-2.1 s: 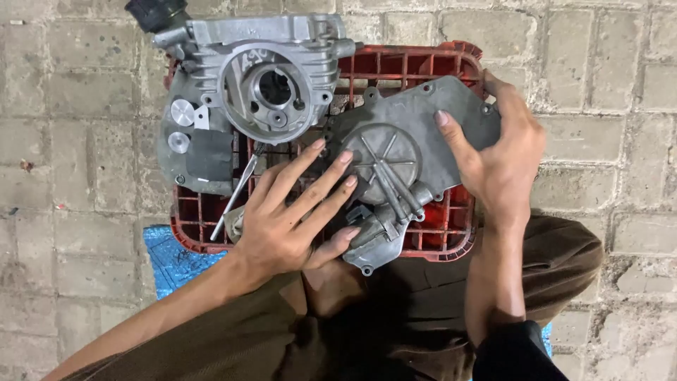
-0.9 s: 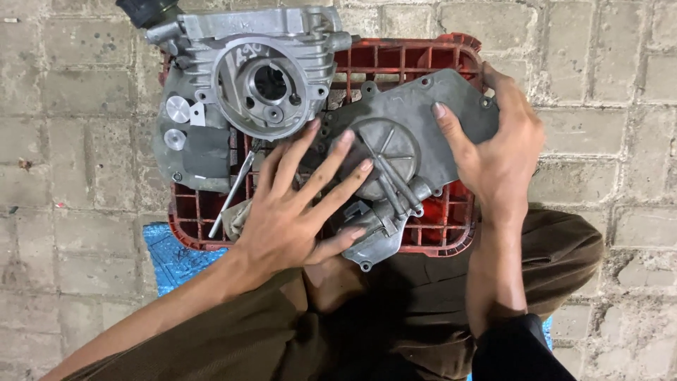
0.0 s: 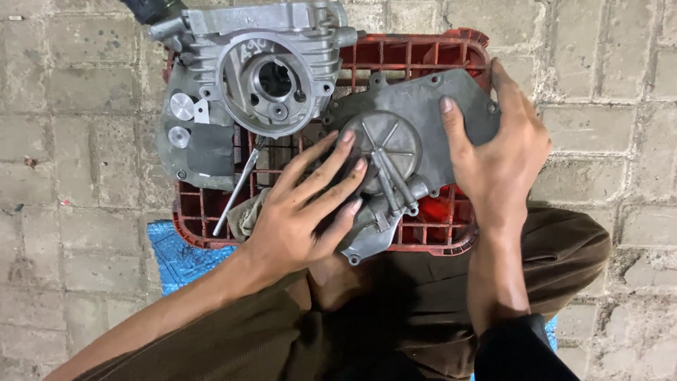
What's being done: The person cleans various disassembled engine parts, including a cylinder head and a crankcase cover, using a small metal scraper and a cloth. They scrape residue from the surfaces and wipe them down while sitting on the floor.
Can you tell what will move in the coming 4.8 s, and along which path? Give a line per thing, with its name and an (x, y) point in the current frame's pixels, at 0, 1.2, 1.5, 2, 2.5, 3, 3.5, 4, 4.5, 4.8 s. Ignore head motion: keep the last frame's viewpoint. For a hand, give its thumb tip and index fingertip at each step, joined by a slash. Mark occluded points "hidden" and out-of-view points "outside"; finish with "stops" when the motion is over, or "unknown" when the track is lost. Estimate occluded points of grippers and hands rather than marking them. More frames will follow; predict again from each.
small dark maroon sandpaper piece: hidden hidden (358, 174) (348, 189) (346, 189) (356, 196) (352, 199) (352, 201) (351, 220) (349, 199)
left hand: (355, 204)/(367, 166) (378, 225)/(374, 172) (375, 226)/(374, 165) (376, 224)/(377, 171) (374, 220)/(374, 186) (356, 206)/(381, 201) (363, 207)/(375, 208) (364, 208)/(376, 205) (362, 214)/(383, 219) (367, 208)/(372, 202)

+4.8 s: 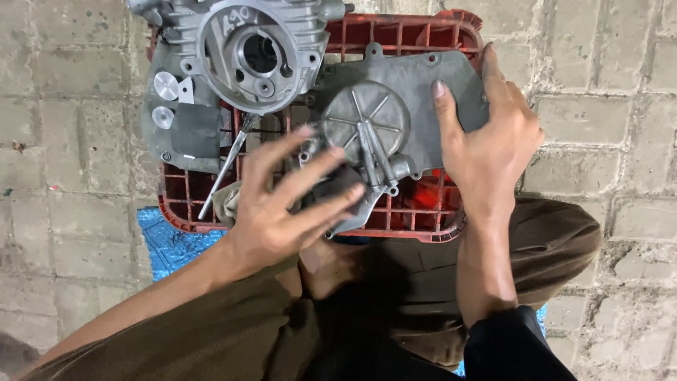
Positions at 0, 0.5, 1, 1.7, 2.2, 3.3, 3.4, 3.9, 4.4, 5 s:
small dark maroon sandpaper piece: (338, 185) (335, 178) (358, 204) (355, 191) (334, 197) (347, 188) (335, 186) (338, 193) (349, 193) (339, 205)
left hand: (357, 194)/(361, 188) (359, 202)/(353, 172) (346, 207)/(361, 189) (362, 204)/(356, 167) (352, 198)/(364, 199) (358, 203)/(356, 170) (356, 202)/(360, 183) (348, 196)/(361, 203) (357, 206)/(360, 176) (357, 205)/(359, 208)

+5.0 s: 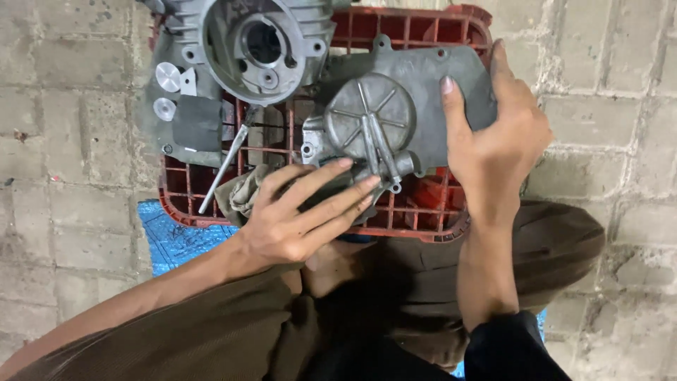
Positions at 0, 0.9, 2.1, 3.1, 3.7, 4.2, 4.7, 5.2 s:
grey crankcase cover: (394, 119) (344, 132) (363, 118) (351, 121) (356, 118) (356, 115) (343, 116) (332, 115)
silver cylinder head: (254, 34) (254, 34) (254, 34) (254, 34) (254, 34) (254, 34) (243, 18) (240, 32)
small dark maroon sandpaper piece: (344, 196) hidden (350, 176) hidden hidden (324, 133) stops
left hand: (362, 197)/(364, 200) (289, 200)/(286, 180) (345, 204)/(344, 200) (242, 153)/(250, 140) (282, 167)/(292, 157) (310, 175)/(285, 128) (220, 24)/outside (233, 62)/(185, 27)
right hand: (449, 84)/(500, 47) (451, 73)/(495, 34) (432, 87)/(474, 35) (422, 82)/(469, 32) (419, 76)/(474, 31) (419, 80)/(476, 24) (427, 73)/(482, 24) (427, 75)/(473, 29)

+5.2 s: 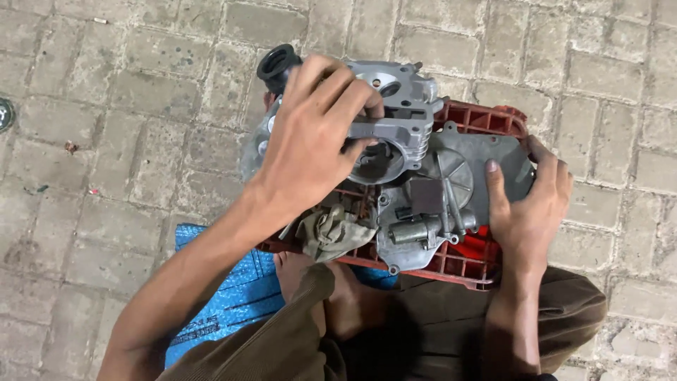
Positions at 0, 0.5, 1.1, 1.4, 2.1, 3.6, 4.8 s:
grey crankcase cover: (455, 188) (452, 189) (457, 188) (441, 191) stops
silver cylinder head: (383, 119) (391, 115) (401, 84) (397, 92) (387, 96) (347, 102) (366, 93)
smaller engine valve: (269, 152) (269, 152) (269, 152) (269, 152) hidden (401, 95) (395, 88)
grey-green flat sheet: (256, 148) (256, 148) (256, 148) (256, 148) hidden (273, 150) (257, 141)
left hand: (374, 138)/(370, 115) (359, 101)/(382, 76) (359, 84)/(363, 88) (346, 122)/(356, 102) (353, 138)/(364, 128) (242, 150)/(234, 135) (379, 168)/(308, 84)
right hand: (492, 166)/(531, 142) (490, 167)/(530, 141) (493, 168)/(535, 138) (511, 149)/(552, 138) (273, 172)/(278, 151) (415, 89)/(444, 41) (403, 94)/(405, 82)

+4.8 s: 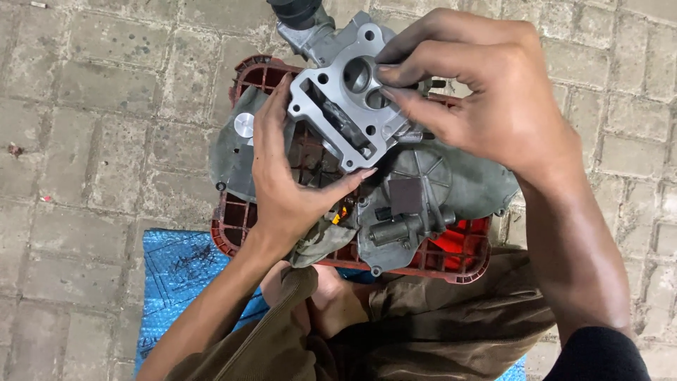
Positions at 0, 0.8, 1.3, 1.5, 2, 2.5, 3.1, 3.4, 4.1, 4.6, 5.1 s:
larger engine valve: (244, 125) (244, 125) (244, 125) (244, 125) (244, 125) hidden hidden hidden (389, 85) (379, 75) (365, 81)
grey-green flat sheet: (233, 148) (233, 148) (233, 148) (233, 148) (265, 142) (262, 98) (289, 119) (277, 126) (233, 151) stops
left hand: (366, 171)/(288, 85) (369, 169)/(295, 85) (369, 165)/(288, 80) (317, 168)/(215, 61) (255, 132)/(224, 113) (237, 151)/(214, 110) (239, 149)/(211, 117) (233, 143)/(225, 137) (351, 191)/(240, 103) (376, 175)/(285, 92) (380, 170)/(290, 82)
right hand: (391, 95)/(393, 83) (404, 103)/(381, 75) (413, 149)/(389, 80) (413, 137)/(420, 60) (339, 207)/(344, 175) (242, 122)/(237, 113) (231, 104)/(231, 102) (214, 149)/(217, 127) (401, 94)/(399, 54) (388, 85)/(380, 50) (378, 88)/(363, 56)

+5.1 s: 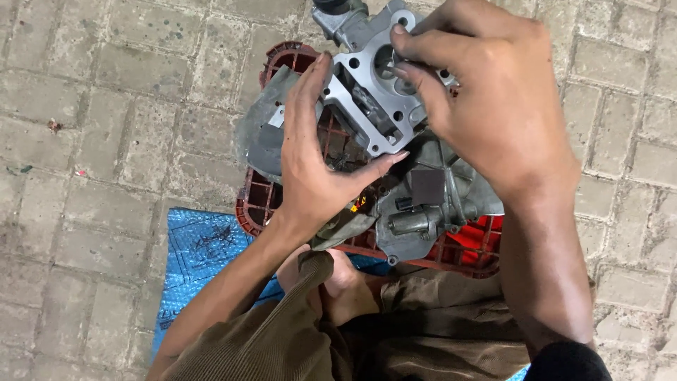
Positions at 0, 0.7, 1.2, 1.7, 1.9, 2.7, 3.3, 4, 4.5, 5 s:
silver cylinder head: (376, 80) (387, 79) (385, 75) (390, 75) (388, 77) (392, 75) (418, 93) stops
larger engine valve: (400, 61) (407, 61) (388, 55) (382, 57) (382, 57) (382, 57) (382, 57) hidden hidden hidden
dark grey sandpaper piece: (274, 147) (274, 147) (274, 147) (270, 141) (272, 144) (307, 131) stops
left hand: (402, 156)/(325, 63) (403, 150)/(313, 77) (403, 148)/(314, 69) (285, 163)/(240, 111) (271, 157)/(239, 112) (306, 136)/(301, 119) (225, 175)/(228, 162) (278, 183)/(271, 175) (278, 174)/(277, 168) (281, 163)/(281, 168)
right hand: (409, 73)/(397, 40) (410, 60)/(400, 23) (398, 57)/(408, 16) (407, 68)/(418, 13) (404, 69)/(416, 14) (412, 63)/(442, 19) (454, 148)/(482, 117) (535, 154)/(533, 162) unknown

